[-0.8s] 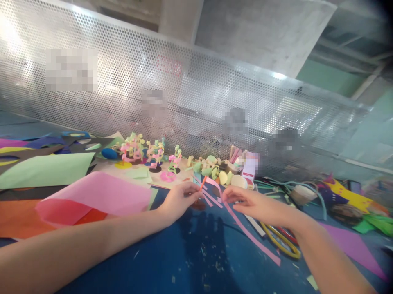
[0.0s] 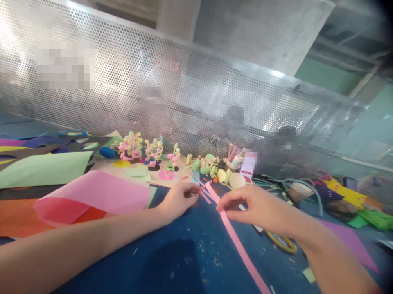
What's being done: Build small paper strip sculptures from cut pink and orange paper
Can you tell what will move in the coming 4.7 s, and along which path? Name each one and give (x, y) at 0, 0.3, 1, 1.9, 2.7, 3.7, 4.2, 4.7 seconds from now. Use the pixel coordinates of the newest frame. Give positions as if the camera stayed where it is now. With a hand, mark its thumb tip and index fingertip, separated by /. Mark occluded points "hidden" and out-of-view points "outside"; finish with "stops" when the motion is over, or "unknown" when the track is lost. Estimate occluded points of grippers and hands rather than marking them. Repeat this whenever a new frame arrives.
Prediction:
long pink paper strip: (232, 233) (196, 238) (215, 195) (213, 195) (203, 246) (218, 223) (213, 192) (210, 185)
left hand: (199, 196)/(203, 193) (203, 203)/(208, 202) (209, 208)/(209, 208) (205, 203)/(205, 182) (204, 204)/(204, 201) (210, 209)/(211, 207) (207, 197)/(208, 194) (204, 192)/(208, 191)
right hand: (227, 213)/(218, 214) (215, 204)/(210, 206) (216, 187)/(215, 183) (219, 200)/(219, 203) (205, 207)/(208, 212) (211, 196)/(210, 193) (210, 185)/(207, 190) (206, 195)/(202, 189)

